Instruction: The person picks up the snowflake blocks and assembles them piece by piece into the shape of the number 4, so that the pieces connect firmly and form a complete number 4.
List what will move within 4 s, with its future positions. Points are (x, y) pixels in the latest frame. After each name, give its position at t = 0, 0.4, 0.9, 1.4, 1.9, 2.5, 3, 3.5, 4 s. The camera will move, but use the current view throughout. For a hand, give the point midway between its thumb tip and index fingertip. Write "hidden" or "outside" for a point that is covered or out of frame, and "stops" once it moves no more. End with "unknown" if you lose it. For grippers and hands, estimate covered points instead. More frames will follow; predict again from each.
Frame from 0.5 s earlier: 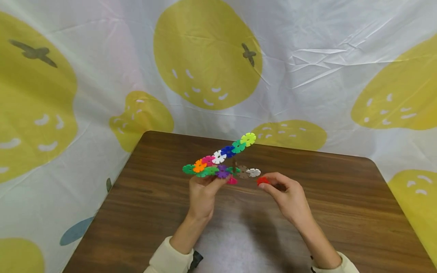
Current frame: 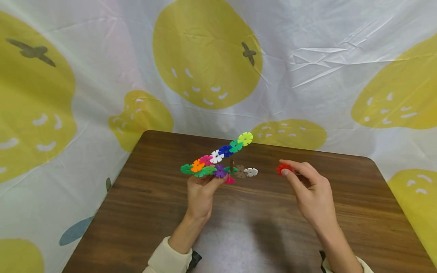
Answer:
multicolored snowflake block assembly: (218, 162) (220, 162) (224, 163) (225, 163) (224, 162) (226, 164) (230, 166) (234, 169) (237, 174)
red snowflake block: (283, 169) (281, 167) (252, 162) (242, 159) (239, 159) (241, 163) (247, 165) (250, 168) (251, 170)
left hand: (226, 168) (228, 170) (232, 171) (233, 171) (232, 171) (233, 172) (238, 175) (241, 178) (244, 184)
right hand: (279, 165) (278, 161) (256, 162) (246, 158) (245, 158) (247, 160) (263, 153) (266, 148) (266, 153)

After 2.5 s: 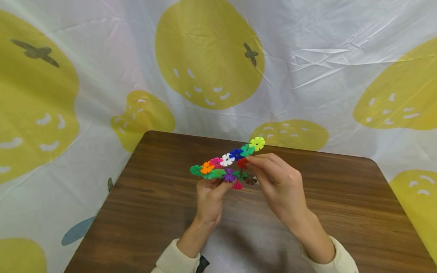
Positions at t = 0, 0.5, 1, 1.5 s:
multicolored snowflake block assembly: (228, 165) (232, 166) (236, 170) (239, 175)
red snowflake block: (243, 163) (248, 165) (252, 168) (253, 170)
left hand: (235, 173) (240, 175) (242, 178) (246, 185)
right hand: (249, 161) (265, 154) (268, 148) (268, 153)

